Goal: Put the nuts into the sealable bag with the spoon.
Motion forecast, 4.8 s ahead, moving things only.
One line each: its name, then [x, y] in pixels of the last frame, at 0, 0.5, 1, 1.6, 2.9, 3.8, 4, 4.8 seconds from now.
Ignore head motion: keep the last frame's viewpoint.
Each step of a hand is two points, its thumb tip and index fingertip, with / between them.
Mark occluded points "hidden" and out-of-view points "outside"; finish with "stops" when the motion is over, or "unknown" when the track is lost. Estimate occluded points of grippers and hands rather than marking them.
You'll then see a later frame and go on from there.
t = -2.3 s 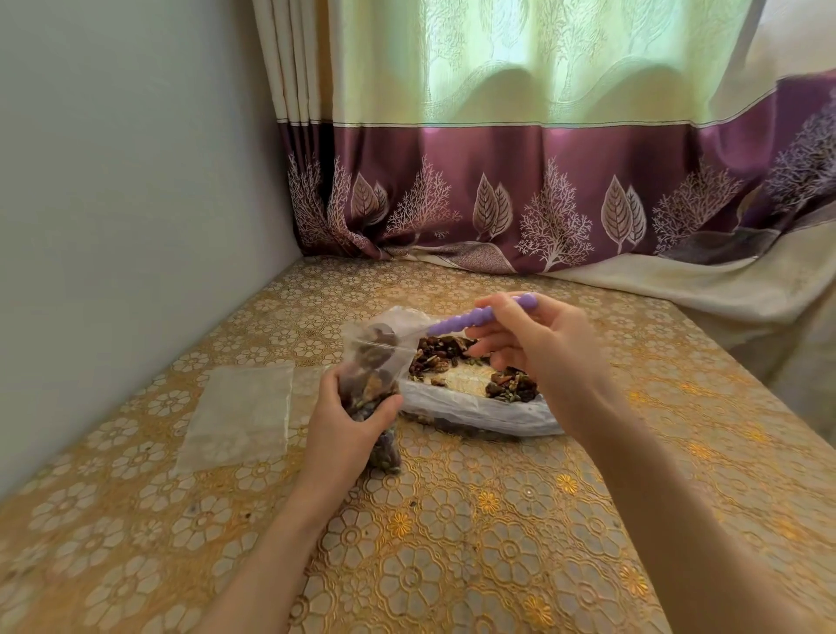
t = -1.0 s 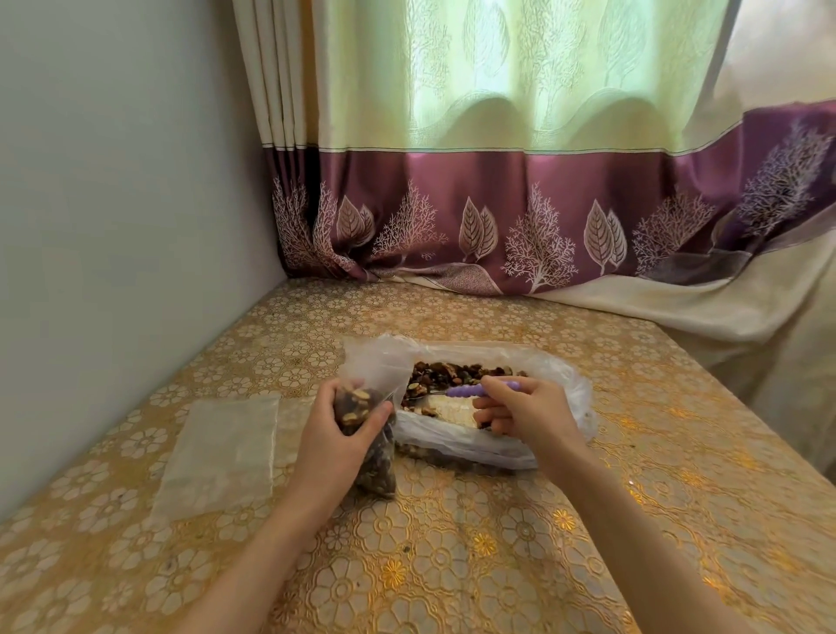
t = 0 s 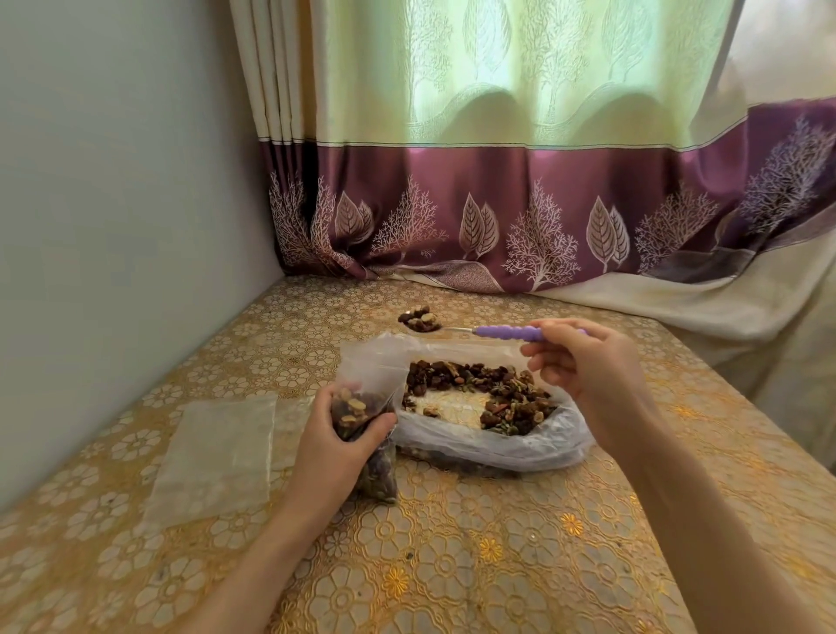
metal spoon with purple handle: [489, 331] [438, 347] [500, 361] [480, 383] [446, 337] [519, 373] [489, 380] [486, 353]
right hand: [538, 329]/[525, 331] [482, 346]/[468, 335] [544, 325]/[528, 350] [502, 372]/[488, 382] [488, 329]/[475, 326] [543, 344]/[532, 368] [511, 366]/[494, 379] [528, 350]/[518, 345]

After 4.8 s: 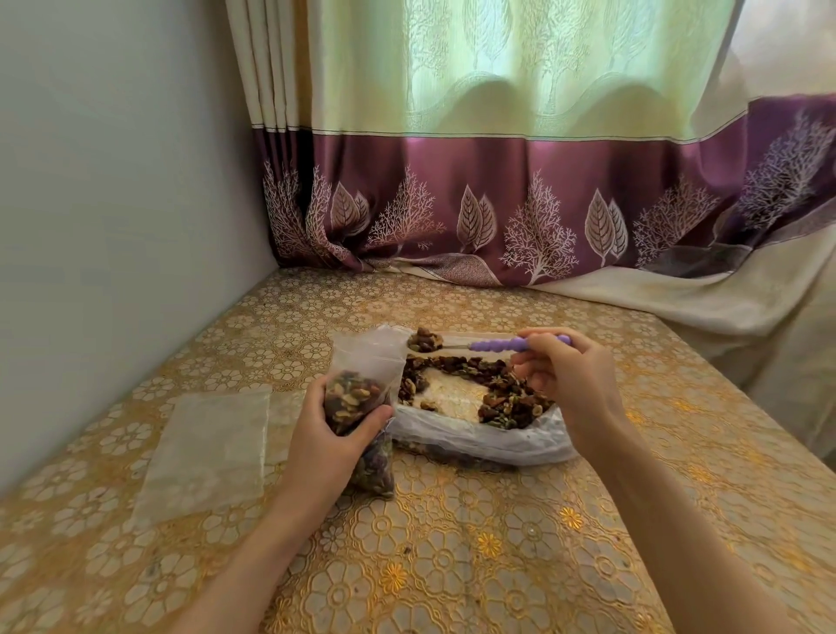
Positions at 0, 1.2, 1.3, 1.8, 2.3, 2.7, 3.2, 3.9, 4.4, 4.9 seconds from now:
metal spoon with purple handle: [486, 345] [512, 339] [515, 351] [558, 422] [550, 413] [548, 411] [514, 342] [487, 342] [548, 406] [537, 394]
clear sealable bag of nuts: [362, 413] [361, 409] [368, 416] [372, 430] stops
left hand: [392, 415]/[358, 374] [377, 433]/[363, 377] [390, 445]/[375, 392] [398, 446]/[385, 387] [400, 436]/[386, 389] [407, 433]/[381, 390] [405, 443]/[384, 392] [401, 437]/[374, 395] [400, 436]/[377, 398] [401, 438]/[383, 396]
right hand: [528, 343]/[518, 337] [560, 324]/[546, 327] [564, 333]/[548, 342] [607, 391]/[581, 420] [585, 397]/[559, 409] [585, 396]/[557, 407] [577, 325]/[556, 333] [554, 331]/[532, 327] [592, 380]/[564, 402] [567, 385]/[542, 393]

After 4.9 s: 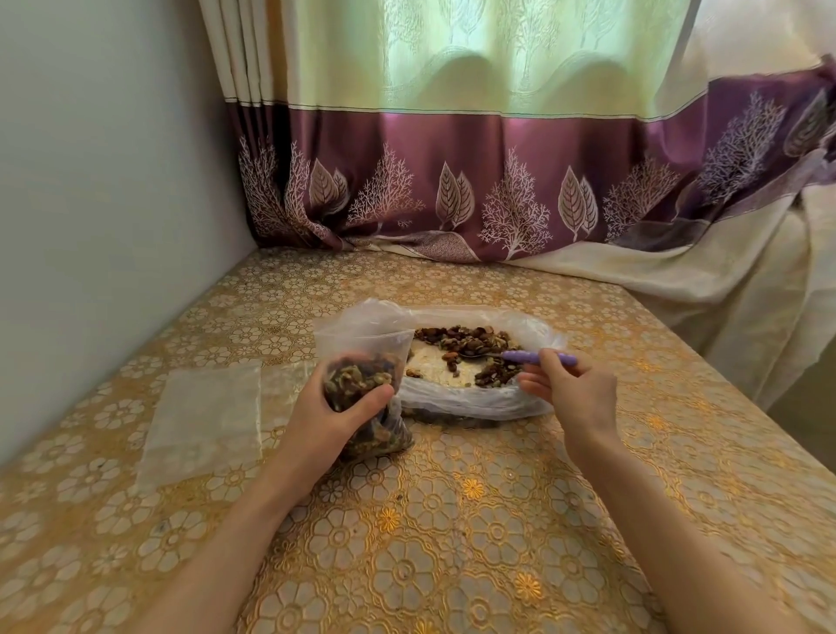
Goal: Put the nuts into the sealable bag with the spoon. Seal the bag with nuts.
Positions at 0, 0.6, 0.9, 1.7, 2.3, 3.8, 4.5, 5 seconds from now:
metal spoon with purple handle: [513, 356] [496, 308] [452, 309] [515, 339] [504, 381] [521, 389] stops
clear sealable bag of nuts: [364, 390] [363, 390] [363, 390] [372, 380] [403, 412] [448, 382] [443, 416] [446, 428]
left hand: [391, 397]/[372, 361] [390, 396]/[367, 360] [390, 397]/[370, 357] [413, 409]/[381, 350] [440, 438]/[416, 359] [457, 453]/[440, 395] [448, 409]/[453, 381] [426, 379]/[447, 390]
right hand: [540, 347]/[518, 355] [547, 296]/[528, 307] [505, 291]/[487, 299] [558, 335]/[542, 336] [539, 361]/[550, 356] [445, 427]/[440, 392] [452, 417]/[441, 382] [469, 386]/[447, 389]

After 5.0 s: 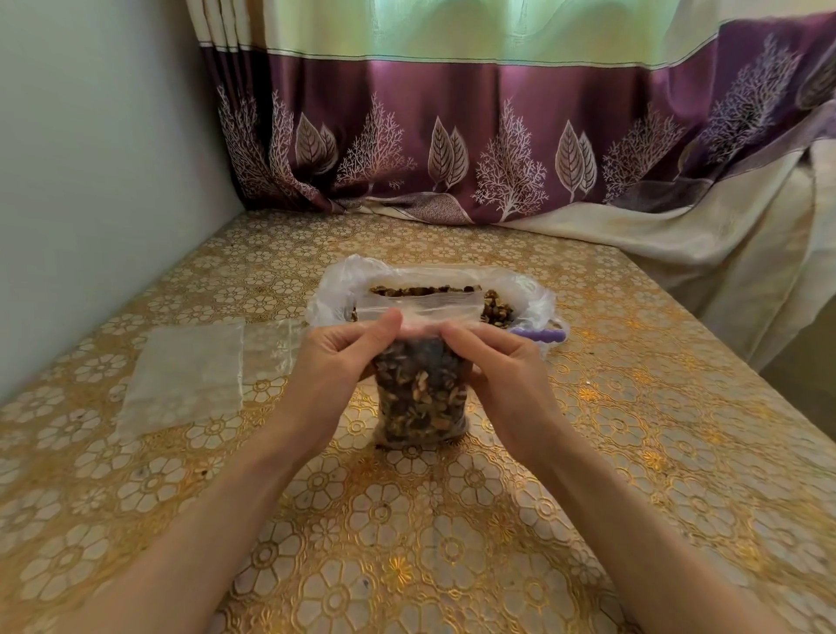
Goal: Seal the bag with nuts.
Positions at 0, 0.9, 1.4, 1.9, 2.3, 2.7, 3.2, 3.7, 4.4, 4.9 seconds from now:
clear sealable bag of nuts: [421, 373] [428, 377] [430, 377] [430, 380] [430, 385] stops
left hand: [400, 322]/[423, 336] [387, 320]/[395, 311] [384, 319]/[392, 318] [391, 317]/[398, 320] [395, 330]/[414, 334] [409, 326]/[412, 326] [413, 335]/[425, 335] [418, 336]/[436, 330] [432, 338]/[441, 330] [430, 340]/[426, 339]
right hand: [445, 331]/[423, 335] [479, 318]/[468, 321] [480, 311]/[467, 318] [465, 316]/[466, 322] [456, 324]/[449, 326] [459, 321]/[456, 321] [449, 331]/[446, 331] [442, 338]/[436, 334] [432, 337]/[430, 332] [439, 336]/[438, 330]

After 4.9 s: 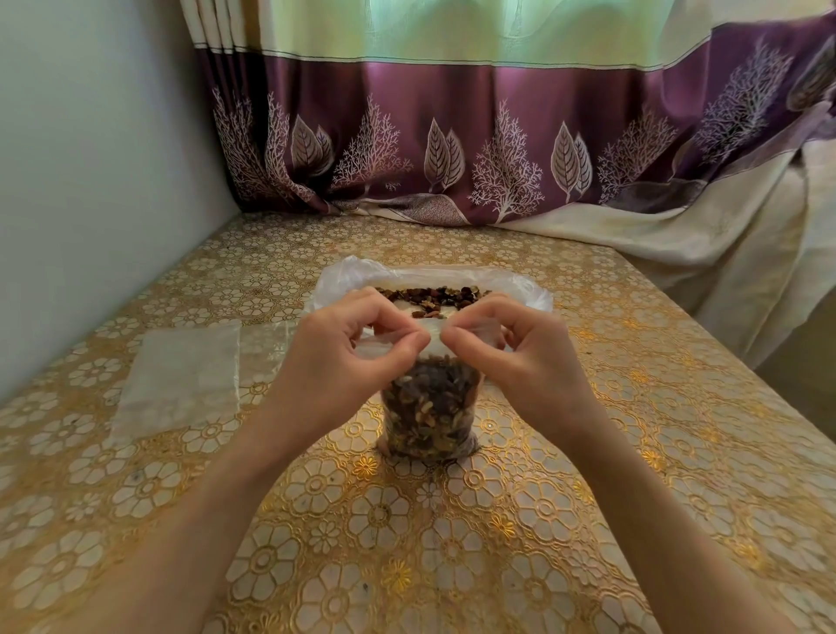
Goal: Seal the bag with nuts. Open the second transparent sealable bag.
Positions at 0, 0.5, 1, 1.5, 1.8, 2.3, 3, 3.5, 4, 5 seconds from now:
clear sealable bag of nuts: [428, 392] [429, 385] [431, 380] [417, 311] [501, 277] [602, 298] [609, 322] stops
empty transparent sealable bag: [179, 378] [179, 378] [179, 378] [179, 378] [179, 378] [179, 378] [180, 363] [186, 318] [370, 353] [339, 438]
left hand: [429, 341]/[425, 340] [387, 334]/[372, 339] [421, 414]/[418, 365] [406, 340]/[415, 317] [398, 344]/[409, 309] [328, 359]/[308, 319] [288, 339]/[284, 314] [208, 324]/[219, 315] [345, 377]/[360, 367] [400, 384]/[391, 398]
right hand: [438, 337]/[437, 331] [464, 328]/[471, 331] [494, 309]/[472, 314] [395, 377]/[446, 277] [475, 321]/[532, 248] [592, 311]/[635, 288] [418, 350]/[417, 311] [343, 421]/[332, 398] [433, 322]/[414, 351] [371, 398]/[401, 410]

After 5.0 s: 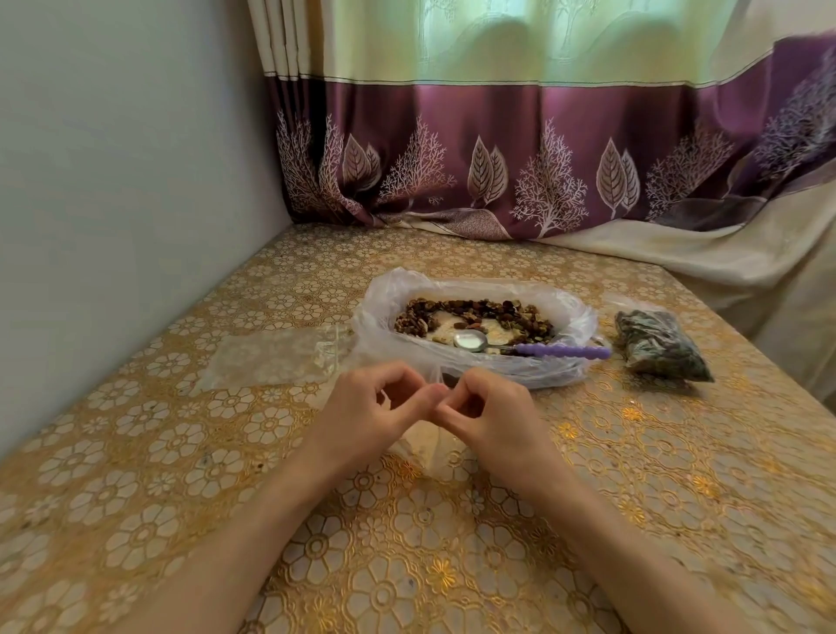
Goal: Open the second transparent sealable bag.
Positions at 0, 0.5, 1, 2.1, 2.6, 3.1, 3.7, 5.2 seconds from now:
empty transparent sealable bag: [408, 431] [408, 440] [413, 436] [449, 390] [438, 359] [431, 345] [408, 354] [437, 393]
left hand: [448, 390]/[437, 404] [435, 396]/[437, 408] [433, 376]/[428, 399] [429, 393]/[424, 415] [413, 387]/[435, 368] [400, 327]/[380, 288] [361, 332]/[371, 333] [461, 437]/[448, 338]
right hand: [417, 403]/[446, 416] [421, 406]/[424, 414] [428, 388]/[426, 417] [475, 353]/[474, 366] [485, 365]/[477, 347] [507, 359]/[482, 334] [464, 373]/[453, 360] [439, 386]/[437, 369]

